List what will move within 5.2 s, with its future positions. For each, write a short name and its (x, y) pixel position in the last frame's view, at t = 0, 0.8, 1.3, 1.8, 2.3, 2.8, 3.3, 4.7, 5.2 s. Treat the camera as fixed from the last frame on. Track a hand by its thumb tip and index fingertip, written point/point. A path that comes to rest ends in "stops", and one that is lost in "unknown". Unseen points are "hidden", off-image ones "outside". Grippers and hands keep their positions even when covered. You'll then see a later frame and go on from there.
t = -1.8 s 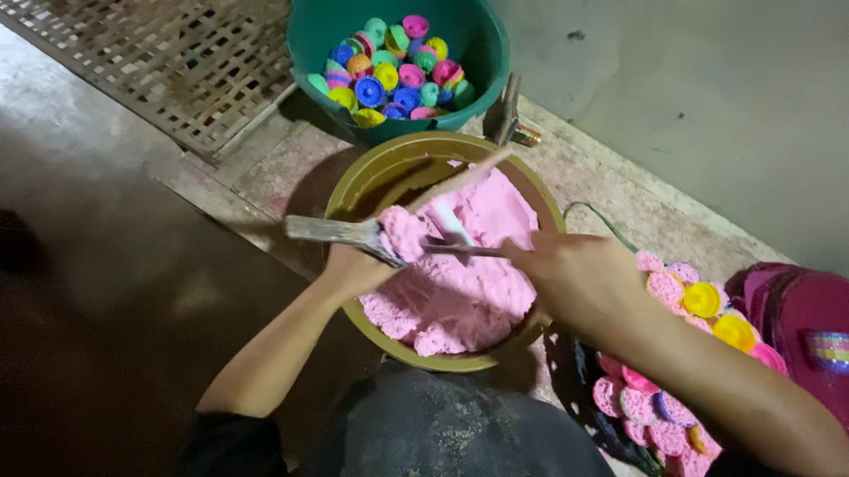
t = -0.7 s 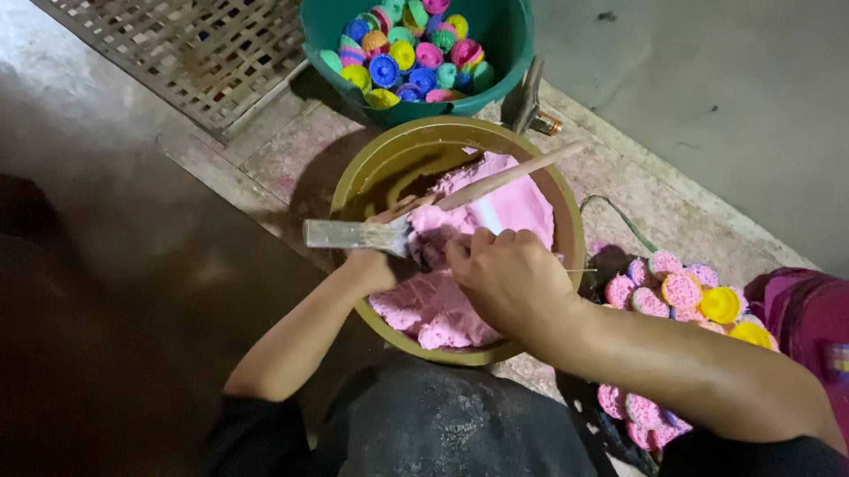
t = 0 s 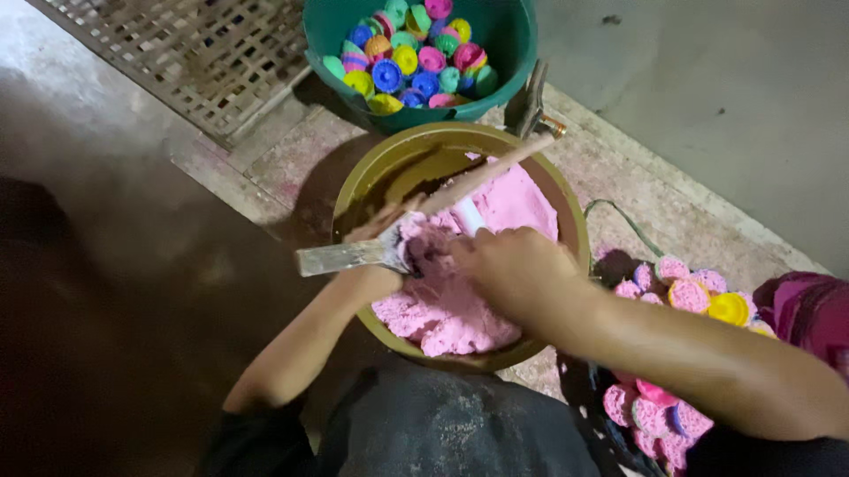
wooden dough press with brass cylinder: (406, 244) (350, 202) (354, 184) (354, 171) (572, 295) outside (795, 452) outside outside
thin dough spatula: (444, 252) (454, 216) (452, 222) (426, 275) (419, 266) stops
small pink plastic mold: hidden hidden (681, 397) (681, 397) (681, 397) hidden hidden (727, 378) (716, 372)
left hand: (415, 247)/(423, 204) (387, 208)/(392, 189) (384, 189)/(361, 151) (391, 192)/(382, 147) (525, 343)/(553, 332) outside/(798, 469) (758, 444)/(773, 415) (757, 413)/(764, 348) outside
right hand: (466, 265)/(448, 241) (532, 252)/(517, 229) (480, 266)/(460, 231) (455, 310)/(434, 277) (704, 278)/(642, 195) outside outside outside outside

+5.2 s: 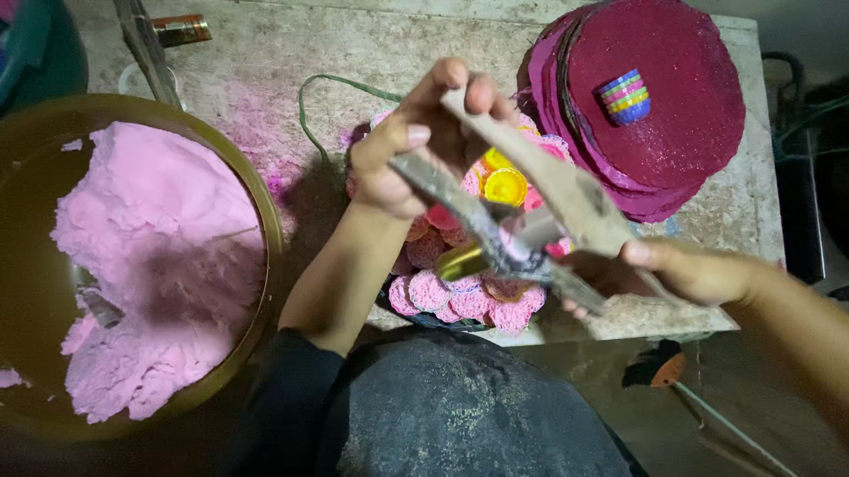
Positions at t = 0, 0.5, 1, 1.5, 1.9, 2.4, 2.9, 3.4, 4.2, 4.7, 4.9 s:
wooden dough press with brass cylinder: (520, 232) (491, 172) (487, 173) (487, 171) (492, 164) (520, 161) (618, 189) (659, 233) (669, 247) (660, 241) (653, 242)
small pink plastic mold: (443, 216) (443, 216) (443, 216) (443, 216) (443, 216) (443, 216) (443, 216) (443, 216) (444, 199) (403, 160) (416, 169)
left hand: (410, 135)/(459, 87) (367, 77)/(389, 64) (362, 64)/(389, 61) (369, 49)/(397, 58) (371, 36)/(403, 44) (422, 116)/(451, 133) (423, 206)/(435, 178) (430, 210)/(422, 209) (447, 235)/(452, 166) (420, 191)/(397, 124) (431, 201)/(411, 138)
right hand: (631, 249)/(559, 265) (574, 188)/(565, 244) (559, 198)/(557, 252) (555, 199)/(552, 247) (556, 196)/(548, 231) (594, 204)/(558, 209) (667, 261)/(593, 222) (685, 317)/(617, 258) (690, 327)/(630, 275) (681, 320)/(623, 264) (681, 321)/(619, 267)

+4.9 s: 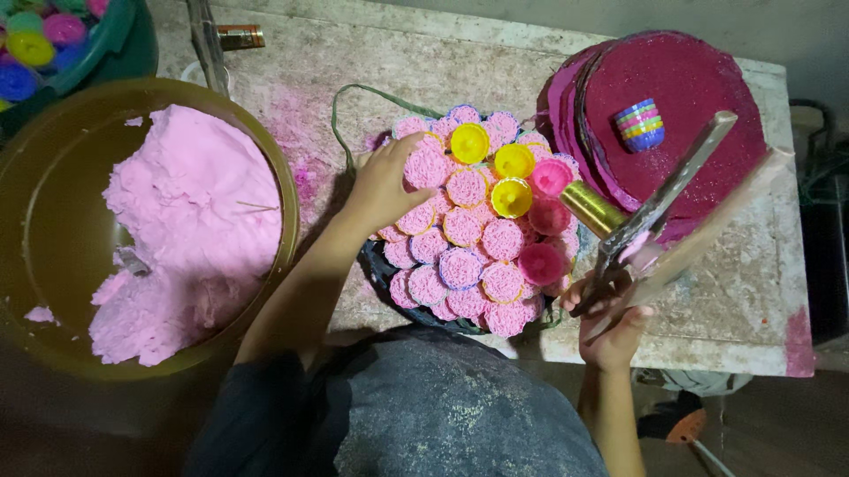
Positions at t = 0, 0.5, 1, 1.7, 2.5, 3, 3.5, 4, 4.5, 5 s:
wooden dough press with brass cylinder: (634, 242) (636, 246) (644, 244) (651, 273) (669, 290) (617, 280) (471, 265) (444, 250) (448, 244) (445, 234)
round black steamer tray of molds: (467, 223) (467, 223) (467, 223) (450, 213) (447, 205) stops
small pink plastic mold: (424, 168) (427, 171) (459, 132) stops
left hand: (433, 193)/(419, 135) (436, 189)/(419, 143) (359, 245)/(323, 215) (359, 197)/(369, 155) (424, 284)/(473, 266) (428, 295)/(470, 256) (335, 168)/(380, 187) (314, 176)/(346, 192) (318, 166)/(354, 188) (315, 153)/(350, 177)
right hand: (654, 315)/(604, 268) (650, 321)/(605, 273) (661, 317)/(598, 282) (662, 349)/(604, 300) (676, 362)/(619, 313) (642, 357)/(591, 298) (537, 272)/(546, 330) (481, 275)/(503, 273) (488, 267)/(509, 265) (489, 256)/(512, 259)

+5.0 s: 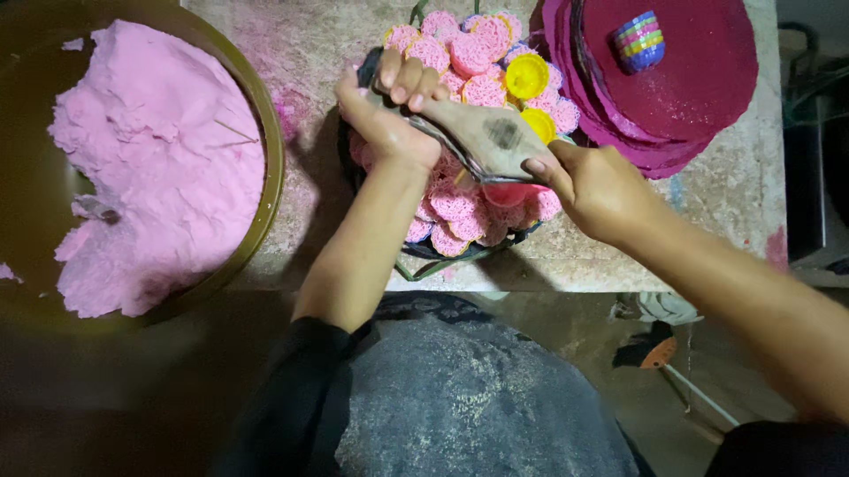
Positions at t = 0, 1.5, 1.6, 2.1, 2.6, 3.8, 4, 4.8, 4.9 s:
wooden dough press with brass cylinder: (488, 143) (635, 195) (635, 195) (655, 201) (690, 206) (345, 370) (155, 431) outside outside
thin dough spatula: (96, 209) (96, 209) (96, 209) (96, 209) (96, 209) (96, 209) (96, 209) (35, 180) (44, 182)
left hand: (348, 56)/(387, 83) (438, 192)/(447, 186) (440, 199)/(446, 192) (490, 206)/(484, 183) (486, 181)/(481, 176) (318, 343)/(346, 318) (111, 405)/(147, 367) outside outside
right hand: (533, 164)/(549, 171) (662, 237)/(603, 218) (661, 236)/(604, 221) (675, 244)/(618, 226) (706, 247)/(642, 234) (418, 383)/(381, 284) (187, 444)/(223, 362) (30, 212)/(25, 184) (26, 180)/(52, 180)

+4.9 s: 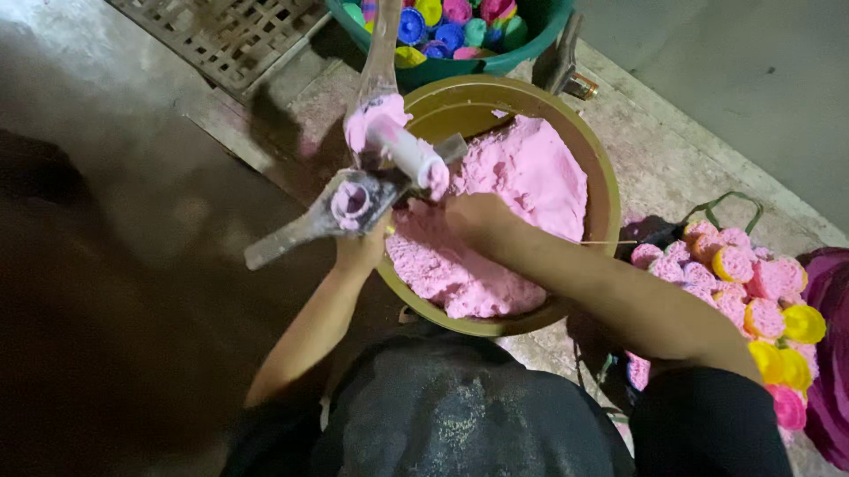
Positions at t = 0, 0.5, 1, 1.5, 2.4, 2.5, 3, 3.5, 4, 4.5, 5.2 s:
wooden dough press with brass cylinder: (363, 186) (361, 191) (382, 181) (424, 213) (429, 205) (442, 209) (443, 204) (434, 165) (431, 151) (410, 173) (438, 143)
thin dough spatula: (424, 203) (434, 216) (512, 233) (459, 223) (496, 215) (490, 215) (482, 210) (452, 168) (471, 190) (549, 128) (509, 152)
left hand: (389, 204)/(389, 211) (389, 206)/(392, 204) (393, 188)/(384, 161) (425, 232)/(432, 193) (431, 209)/(442, 161) (458, 226)/(460, 176) (438, 206)/(454, 160) (440, 168)/(411, 111) (441, 154)/(423, 118) (402, 216)/(409, 209) (461, 178)/(467, 169)
right hand: (455, 216)/(462, 222) (457, 241)/(467, 238) (556, 251)/(525, 237) (510, 248)/(485, 216) (602, 254)/(570, 224) (548, 246)/(517, 208) (544, 245)/(535, 219) (497, 226)/(488, 180) (493, 227)/(487, 193) (597, 171)/(581, 127) (518, 188)/(517, 156)

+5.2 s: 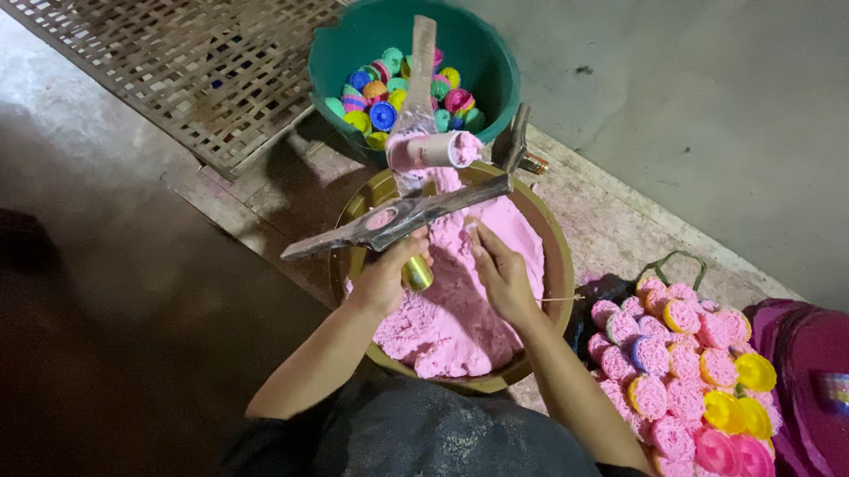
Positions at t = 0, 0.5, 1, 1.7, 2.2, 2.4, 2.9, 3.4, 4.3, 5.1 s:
wooden dough press with brass cylinder: (398, 212) (398, 219) (483, 305) outside outside outside (810, 467) (813, 469) outside outside
thin dough spatula: (467, 219) (435, 218) (440, 277) stops
round black steamer tray of molds: (677, 375) (677, 375) (677, 375) (677, 375) (677, 375) (677, 375) (677, 375) (677, 375) (645, 383) (644, 385)
left hand: (419, 242)/(425, 234) (423, 252)/(427, 244) (456, 352)/(469, 348) outside outside outside (732, 352)/(766, 358) (732, 357)/(746, 369) (573, 443)/(549, 402) (601, 324)/(604, 312)
right hand: (472, 250)/(470, 222) (447, 259)/(442, 239) (537, 283)/(510, 230) outside outside outside outside outside outside outside

